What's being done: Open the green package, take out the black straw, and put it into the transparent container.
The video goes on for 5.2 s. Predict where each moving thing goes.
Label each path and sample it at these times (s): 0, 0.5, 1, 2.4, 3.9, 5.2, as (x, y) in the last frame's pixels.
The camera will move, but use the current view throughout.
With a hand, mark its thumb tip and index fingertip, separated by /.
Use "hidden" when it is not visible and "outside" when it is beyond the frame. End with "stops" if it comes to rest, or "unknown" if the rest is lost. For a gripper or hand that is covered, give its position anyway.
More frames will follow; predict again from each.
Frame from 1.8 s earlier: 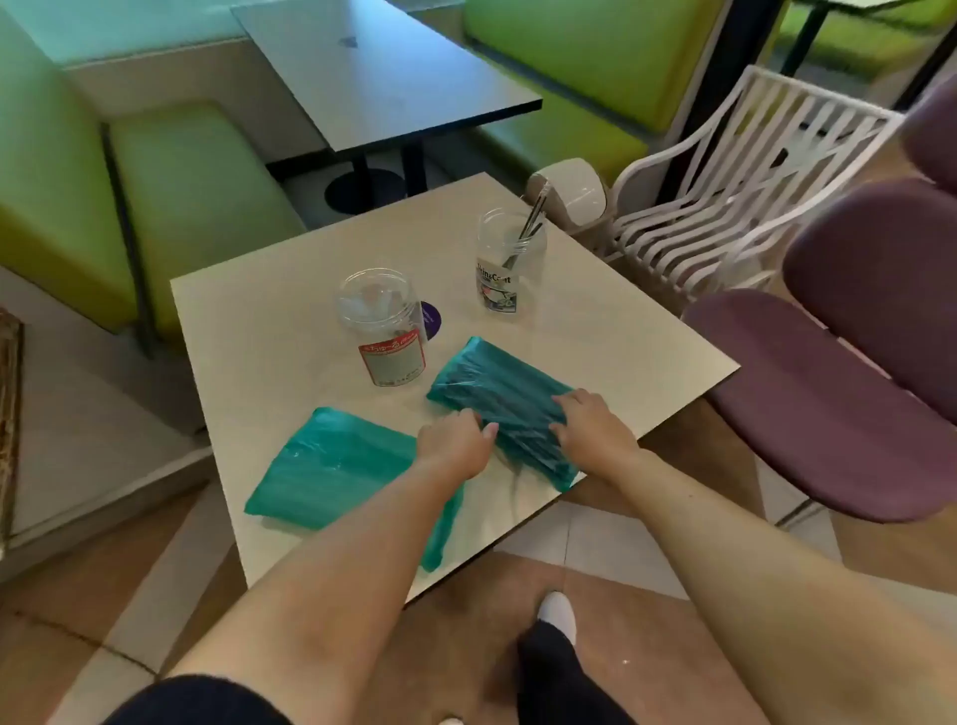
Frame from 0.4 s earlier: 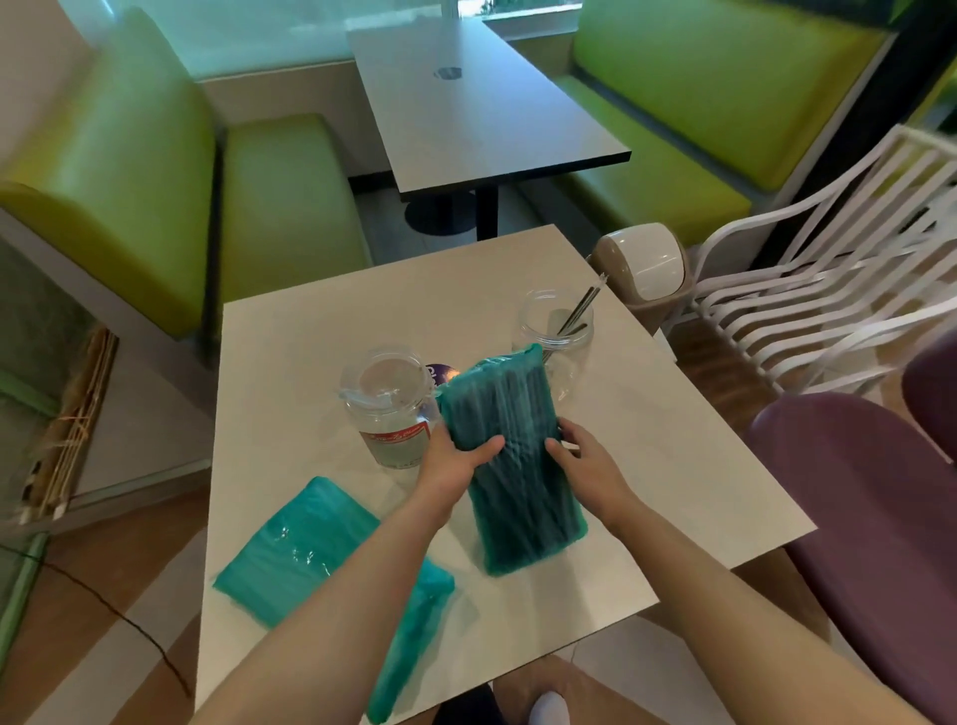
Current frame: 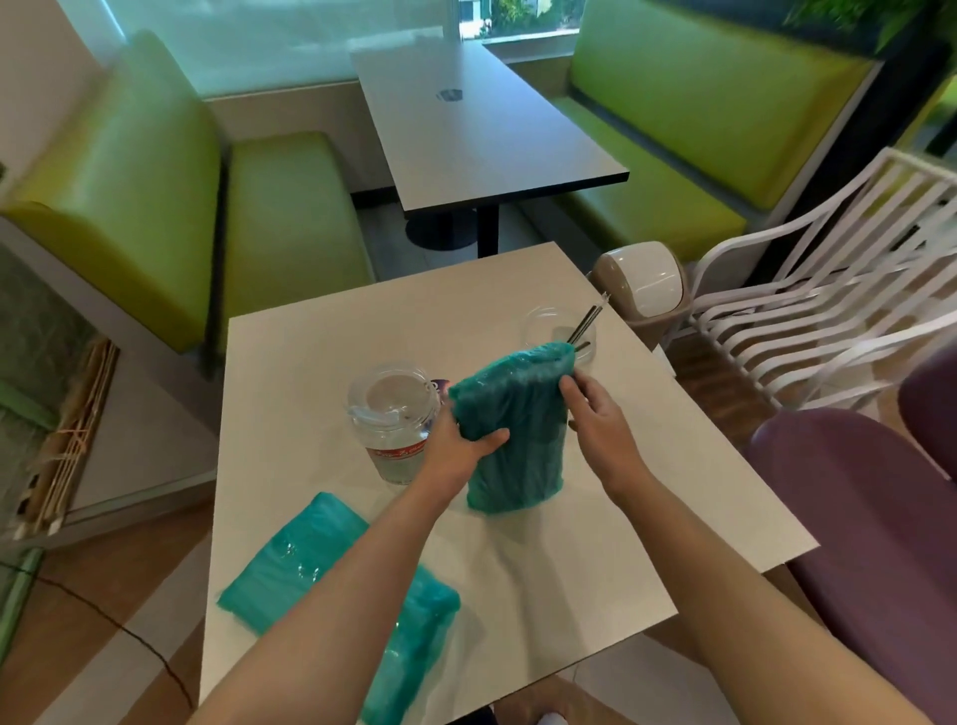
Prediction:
green plastic package of straws: (516, 429) (508, 438) (505, 444) (495, 438) (531, 421) (545, 446)
left hand: (510, 430)/(481, 395) (517, 408)/(500, 391) (512, 420)/(499, 400) (481, 383)/(464, 360) (534, 363)/(490, 343) (527, 471)/(528, 420)
right hand: (565, 377)/(556, 363) (520, 383)/(519, 368) (480, 391)/(484, 383) (632, 317)/(628, 322) (535, 420)/(548, 395) (570, 413)/(553, 393)

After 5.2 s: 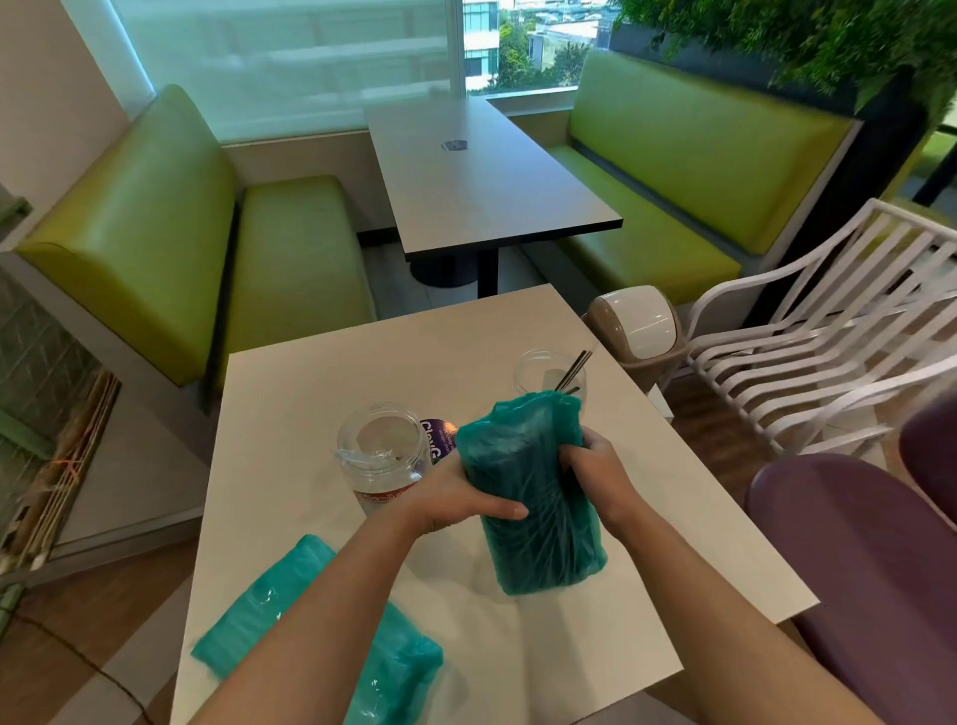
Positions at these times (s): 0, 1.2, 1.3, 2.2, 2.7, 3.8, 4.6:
left hand: (512, 519)/(516, 466) (526, 415)/(494, 378) (513, 405)/(502, 386) (497, 381)/(491, 375) (501, 410)/(524, 397) (509, 442)/(518, 411) (491, 426)/(492, 425)
right hand: (558, 460)/(541, 439) (563, 399)/(556, 396) (556, 400)/(552, 397) (559, 413)/(572, 390) (551, 404)/(552, 406) (585, 478)/(537, 424) (544, 426)/(545, 442)

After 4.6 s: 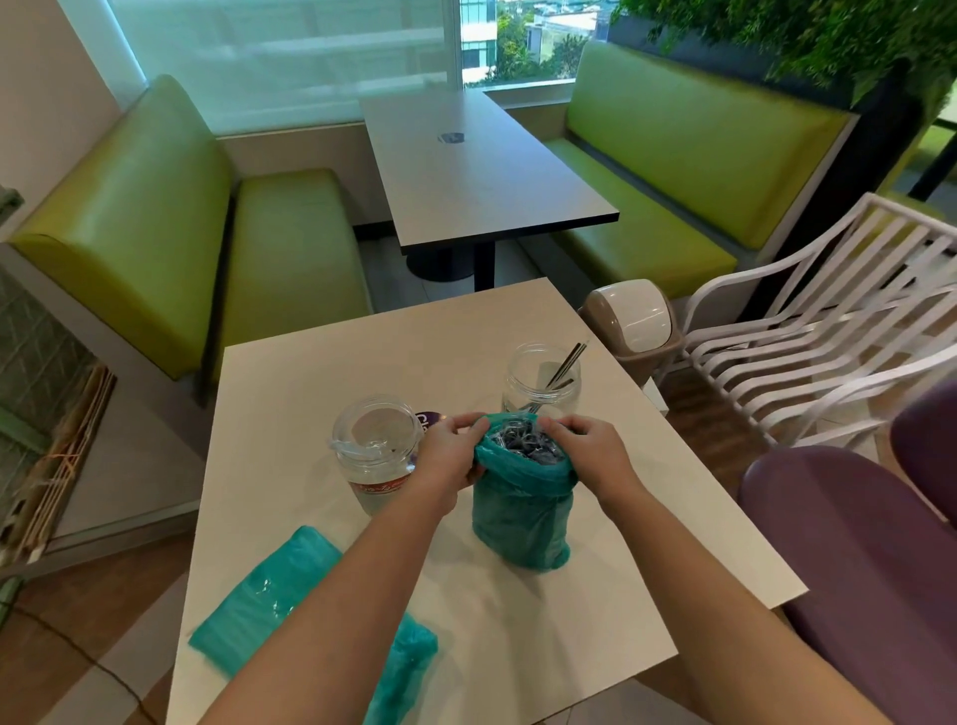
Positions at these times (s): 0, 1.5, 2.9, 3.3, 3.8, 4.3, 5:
green plastic package of straws: (523, 496) (513, 499) (493, 491) (491, 490) (489, 490) (490, 481) (504, 444)
bunch of wrapped black straws: hidden hidden hidden (517, 429) (521, 426) (515, 415) (530, 370)
left hand: (485, 418)/(487, 417) (527, 474)/(476, 399) (505, 469)/(465, 421) (493, 452)/(450, 414) (508, 447)/(454, 408) (498, 427)/(449, 404) (512, 404)/(460, 381)
right hand: (538, 418)/(539, 434) (560, 470)/(538, 436) (504, 446)/(513, 408) (512, 433)/(508, 424) (506, 430)/(505, 419) (496, 411)/(499, 403) (519, 351)/(523, 330)

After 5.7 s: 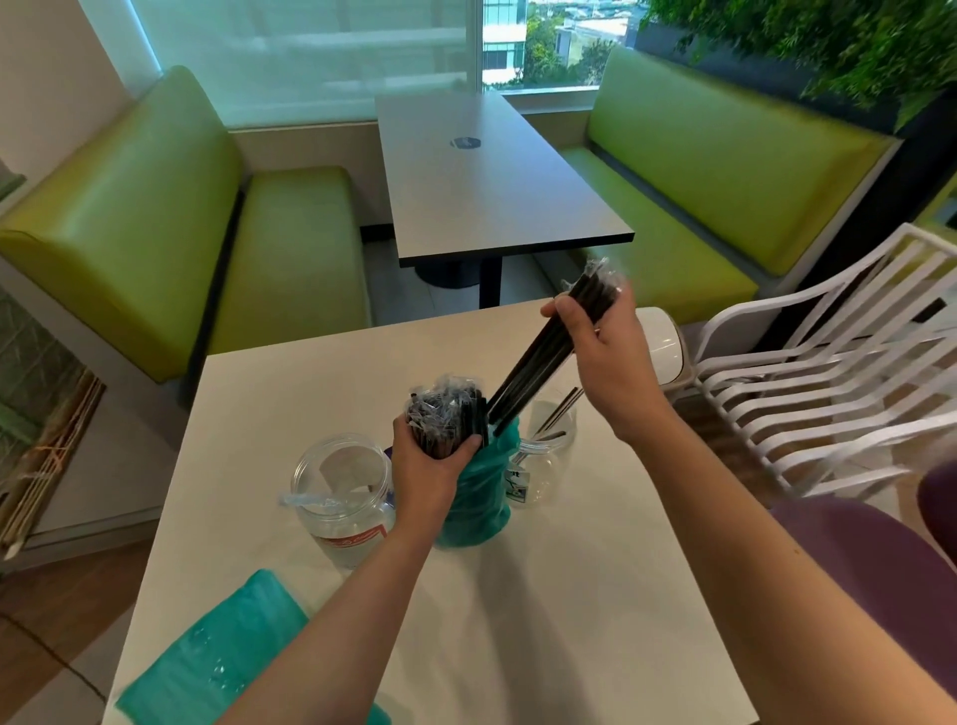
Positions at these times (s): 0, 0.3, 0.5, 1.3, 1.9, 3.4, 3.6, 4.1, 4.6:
green plastic package of straws: (477, 486) (475, 479) (475, 480) (475, 476) (470, 475) (472, 494) (472, 500) (479, 509) (484, 506)
bunch of wrapped black straws: (549, 350) (584, 308) (585, 330) (540, 418) (521, 410) (521, 399) stops
bunch of wrapped black straws: hidden hidden hidden hidden hidden hidden (487, 431) (502, 442) (517, 436)
left hand: (482, 436)/(427, 412) (478, 431)/(422, 411) (476, 430)/(421, 413) (479, 436)/(425, 410) (473, 433)/(420, 411) (475, 458)/(426, 426) (474, 461)/(430, 429) (479, 454)/(434, 429) (488, 451)/(441, 426)
right hand: (558, 291)/(570, 286) (611, 255)/(611, 252) (599, 280)/(612, 281) (539, 387)/(578, 359) (513, 365)/(528, 364) (480, 446)/(497, 395) (478, 448)/(482, 426) (480, 455)/(486, 436) (502, 433)/(504, 427)

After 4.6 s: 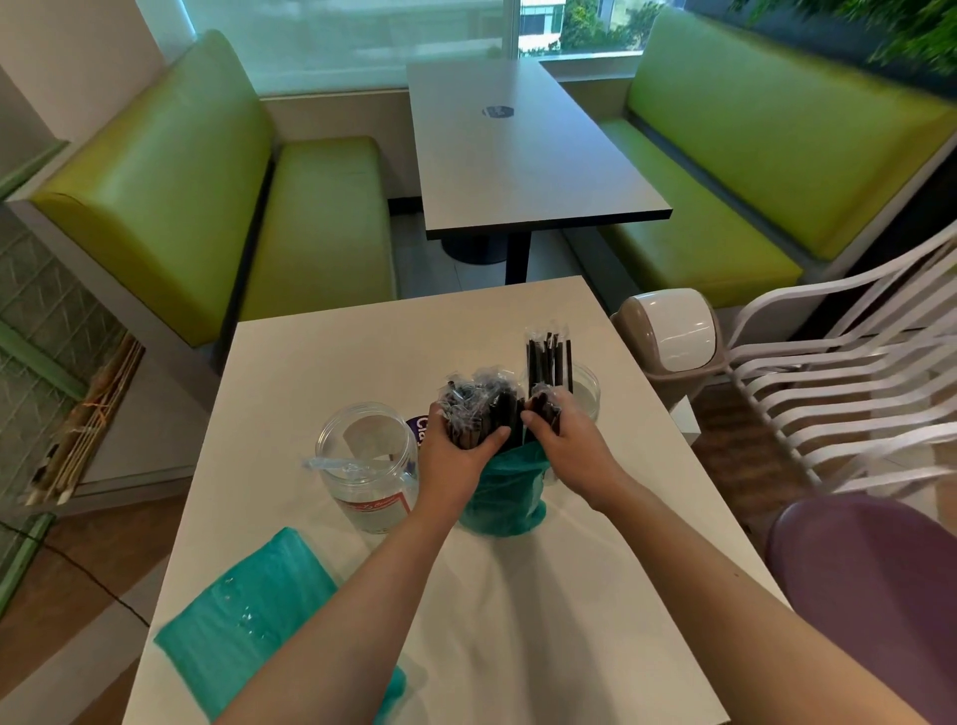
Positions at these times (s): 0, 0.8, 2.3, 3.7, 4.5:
green plastic package of straws: (502, 481) (508, 479) (498, 460) (492, 480) (495, 480)
bunch of wrapped black straws: (540, 414) (534, 404) (581, 353) hidden hidden
bunch of wrapped black straws: hidden hidden hidden (517, 411) (537, 406)
right hand: (525, 410)/(526, 404) (520, 398)/(518, 387) (572, 304)/(583, 301) (500, 438)/(504, 405) (519, 402)/(520, 395)

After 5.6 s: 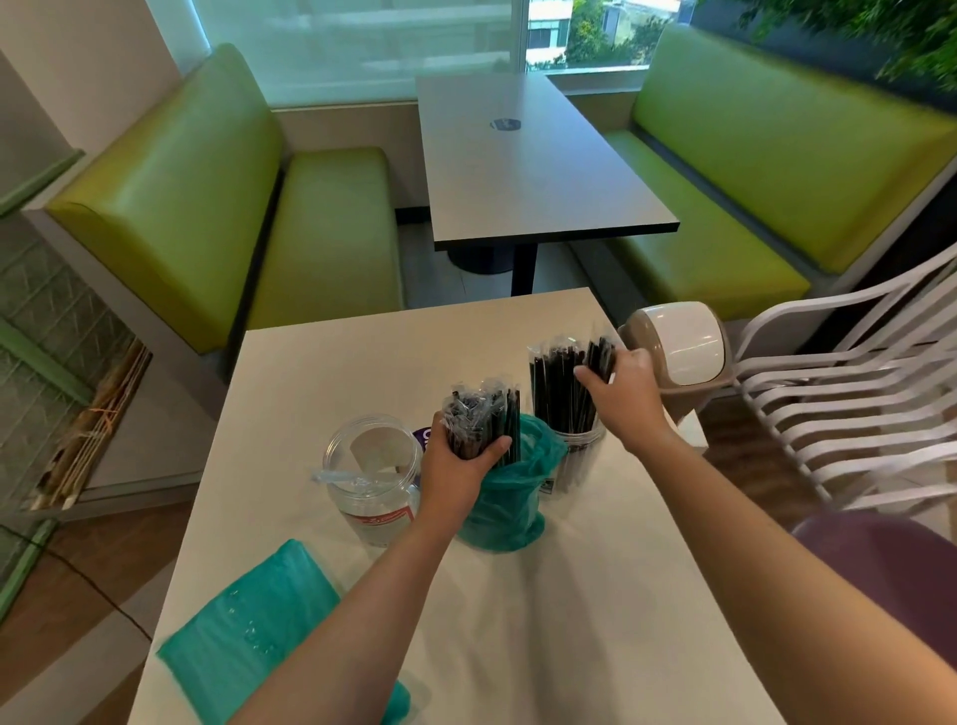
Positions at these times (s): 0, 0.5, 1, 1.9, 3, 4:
green plastic package of straws: (505, 489) (503, 489) (503, 486) (502, 487) (497, 501) (500, 515)
bunch of wrapped black straws: (589, 393) (578, 396) (571, 411) (568, 411) hidden hidden
right hand: (581, 364)/(602, 350) (568, 361)/(578, 336) (535, 379)/(530, 333) (538, 360)/(555, 344) (512, 461)/(527, 402) (504, 464)/(505, 442)

